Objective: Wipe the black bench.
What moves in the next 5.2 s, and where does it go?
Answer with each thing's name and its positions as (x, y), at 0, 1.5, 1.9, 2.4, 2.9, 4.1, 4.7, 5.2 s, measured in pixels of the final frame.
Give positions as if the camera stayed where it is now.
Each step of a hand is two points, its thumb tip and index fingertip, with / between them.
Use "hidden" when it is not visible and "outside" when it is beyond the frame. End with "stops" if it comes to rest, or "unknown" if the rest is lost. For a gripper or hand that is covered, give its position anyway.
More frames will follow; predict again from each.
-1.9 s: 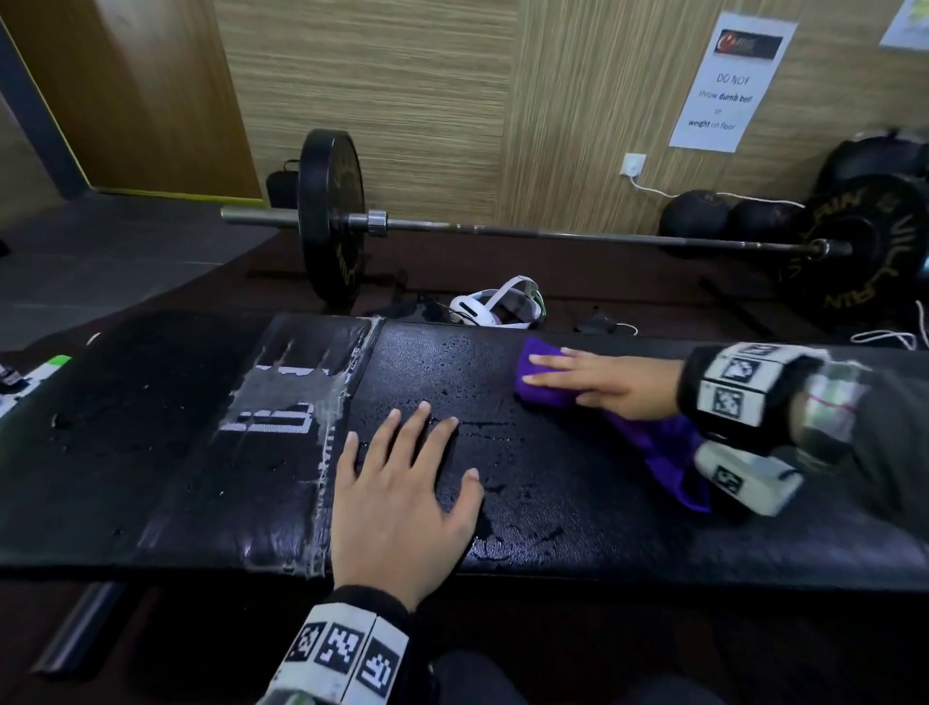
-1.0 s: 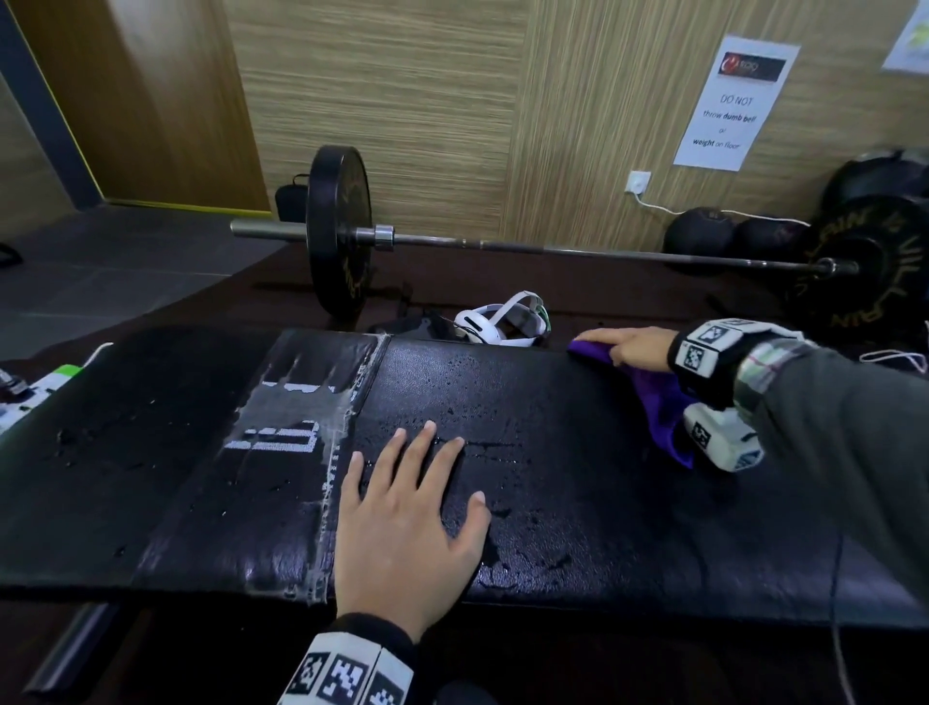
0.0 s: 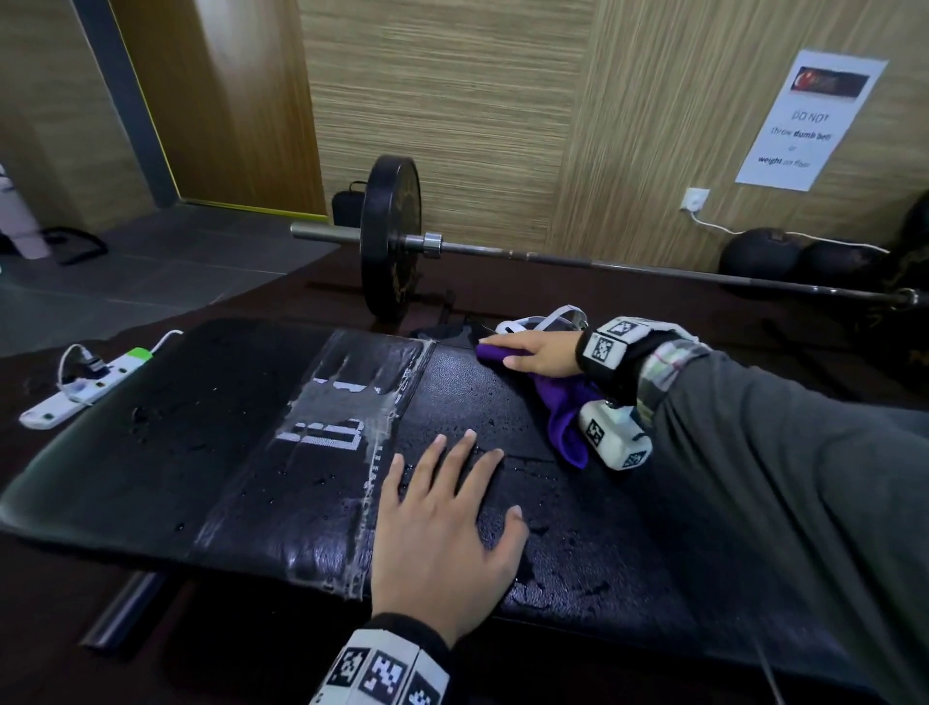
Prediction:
purple cleaning cloth: (559, 392) (538, 419) (560, 396) (682, 442) (675, 516) (693, 554) (647, 497) (672, 600)
left hand: (518, 519)/(502, 467) (516, 518)/(483, 466) (516, 516)/(486, 463) (513, 514)/(483, 462) (513, 516)/(482, 462) (519, 517)/(487, 445) (426, 516)/(422, 450) (424, 520)/(421, 454)
right hand: (506, 364)/(486, 341) (489, 402)/(442, 380) (520, 366)/(487, 332) (638, 410)/(598, 365) (628, 494)/(567, 476) (631, 499)/(578, 454) (641, 543)/(593, 472) (676, 650)/(625, 599)

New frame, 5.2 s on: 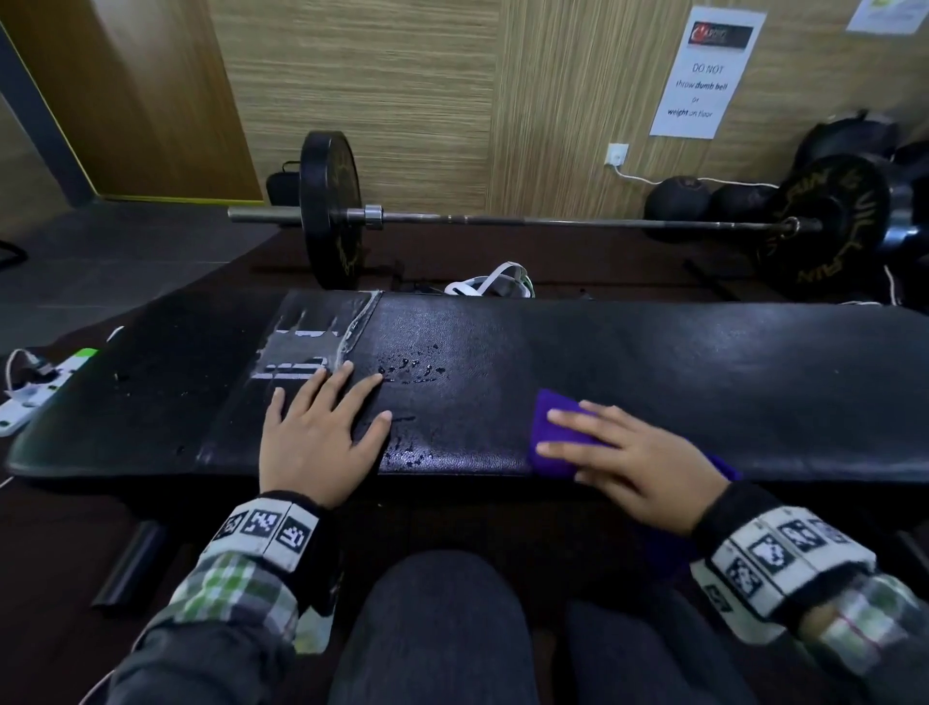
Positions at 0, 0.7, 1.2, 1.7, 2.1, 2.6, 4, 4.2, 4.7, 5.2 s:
purple cleaning cloth: (572, 439) (578, 415) (558, 477) (518, 463) (504, 462) (633, 461) (412, 464) (471, 466) (429, 446) (463, 454)
left hand: (384, 415)/(378, 375) (385, 416)/(376, 376) (369, 423)/(363, 379) (342, 421)/(337, 375) (340, 420)/(335, 377) (342, 419)/(337, 375) (341, 421)/(336, 381) (328, 414)/(334, 376) (282, 398)/(288, 360) (282, 397)/(288, 360)
right hand: (575, 470)/(541, 447) (581, 443)/(550, 419) (571, 531)/(512, 442) (514, 499)/(511, 424) (488, 499)/(490, 426) (601, 486)/(615, 413) (392, 499)/(391, 417) (453, 499)/(444, 431) (396, 428)/(414, 378) (450, 431)/(435, 399)

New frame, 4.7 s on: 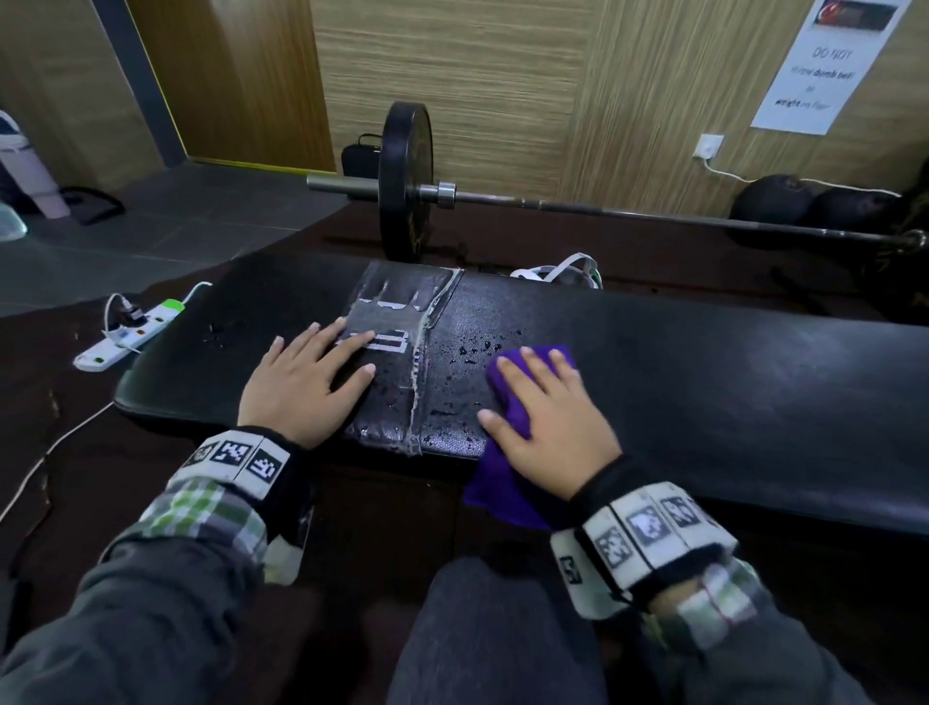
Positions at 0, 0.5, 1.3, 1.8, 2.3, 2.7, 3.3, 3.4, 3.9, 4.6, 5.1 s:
purple cleaning cloth: (511, 436) (548, 450) (511, 429) (527, 404) (523, 364) (479, 387) (504, 373) (485, 360) (542, 371) (538, 336) (538, 292)
left hand: (368, 368)/(371, 330) (368, 367)/(371, 329) (368, 369)/(371, 330) (351, 343)/(322, 322) (347, 346)/(319, 319) (345, 347)/(317, 320) (346, 352)/(317, 328) (348, 352)/(317, 329) (387, 333)/(360, 313) stops
right hand: (482, 413)/(498, 363) (539, 424)/(520, 388) (496, 406)/(472, 377) (548, 437)/(501, 413) (533, 374)/(470, 328) (510, 403)/(439, 396) (533, 397)/(459, 372) (510, 377)/(444, 354) (573, 409)/(507, 382) (568, 367)/(501, 340) (523, 290)/(492, 269)

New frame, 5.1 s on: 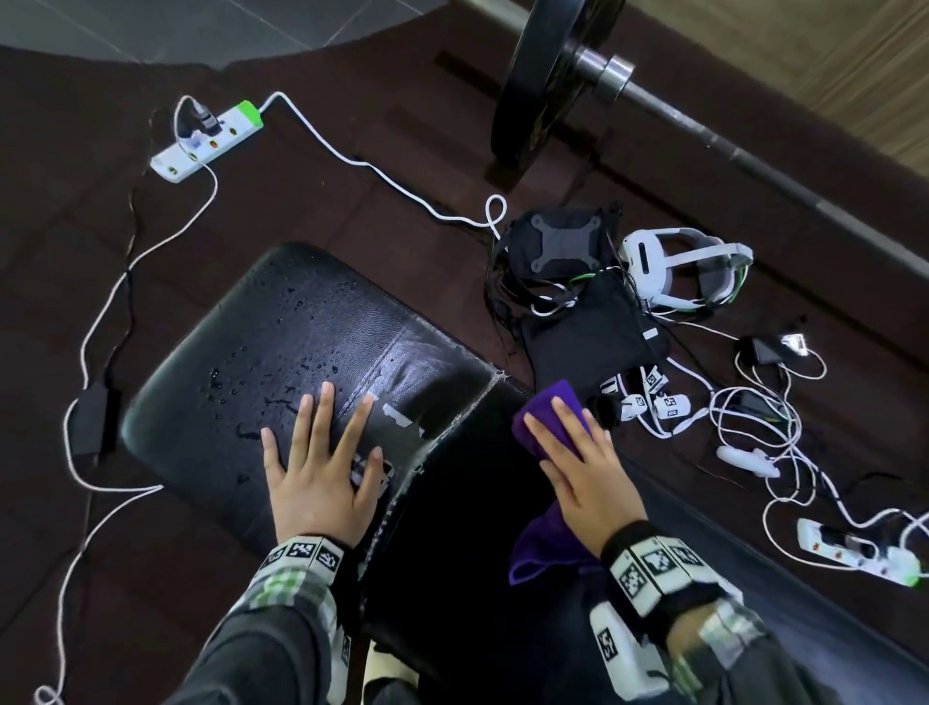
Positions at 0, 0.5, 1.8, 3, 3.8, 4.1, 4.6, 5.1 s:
purple cleaning cloth: (555, 487) (540, 450) (499, 439) (444, 450) (454, 468) (371, 447) (391, 454) (406, 496)
left hand: (376, 453)/(363, 401) (376, 454)/(363, 403) (310, 473)/(286, 426) (313, 473)/(286, 424) (259, 479)/(252, 429) (261, 482)/(254, 433) (263, 480)/(254, 431) (399, 482)/(355, 446)
right hand: (546, 462)/(529, 416) (510, 388)/(497, 345) (486, 409)/(464, 365) (462, 471)/(396, 444) (460, 477)/(407, 446) (367, 476)/(318, 444) (399, 473)/(343, 442) (439, 423)/(433, 368)

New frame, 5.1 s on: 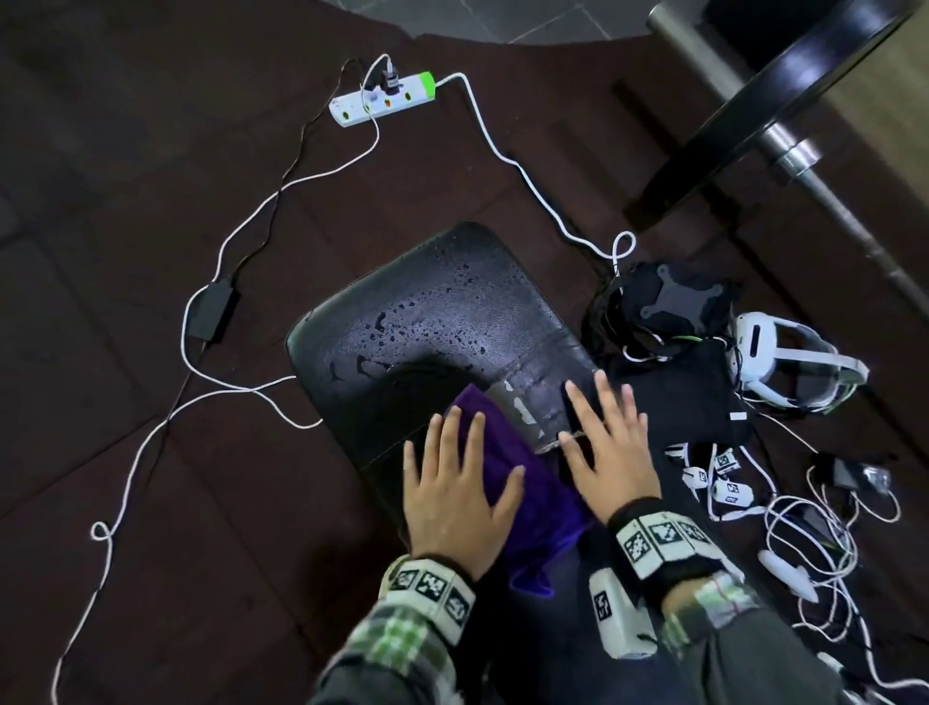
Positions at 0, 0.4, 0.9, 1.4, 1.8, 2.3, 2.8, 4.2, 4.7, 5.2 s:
purple cleaning cloth: (517, 487) (503, 490) (468, 495) (491, 505) (474, 543) (510, 472) (481, 457) (534, 369) (510, 359) (476, 419)
left hand: (519, 473)/(478, 425) (531, 520)/(484, 446) (462, 463)/(427, 413) (493, 481)/(466, 427) (457, 510)/(416, 466) (529, 459)/(513, 400) (363, 344)/(361, 301) (368, 346)/(358, 294) (369, 345)/(358, 295) (487, 431)/(473, 379)
right hand: (564, 433)/(572, 382) (565, 436)/(577, 386) (564, 436)/(576, 386) (566, 436)/(575, 386) (566, 435)/(575, 386) (567, 434)/(573, 387) (472, 468)/(471, 417) (539, 371)/(527, 315) (507, 335)/(495, 293) (521, 385)/(527, 343)

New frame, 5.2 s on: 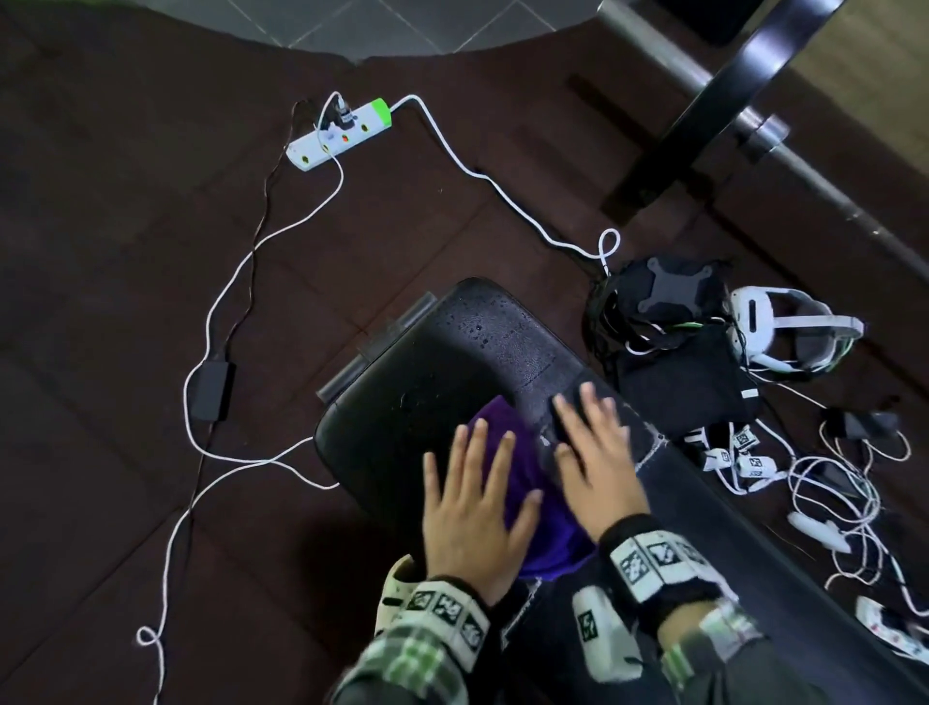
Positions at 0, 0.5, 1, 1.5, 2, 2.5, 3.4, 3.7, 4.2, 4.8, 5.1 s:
purple cleaning cloth: (523, 487) (501, 555) (442, 530) (436, 496) (449, 470) (430, 495) (432, 418) (419, 440) (498, 423) (484, 433) (495, 351)
left hand: (537, 499)/(509, 443) (528, 561)/(510, 494) (442, 508)/(403, 463) (437, 473)/(404, 426) (475, 446)/(457, 401) (449, 464)/(423, 419) (439, 376)/(421, 341) (423, 406)/(379, 371) (538, 417)/(551, 377) (513, 426)/(513, 376) (522, 319)/(512, 285)
right hand: (561, 445)/(556, 396) (585, 436)/(596, 388) (586, 435)/(596, 388) (585, 435)/(597, 389) (579, 436)/(598, 388) (578, 437)/(597, 389) (578, 433)/(599, 390) (577, 434)/(597, 393) (580, 429)/(602, 385) stops

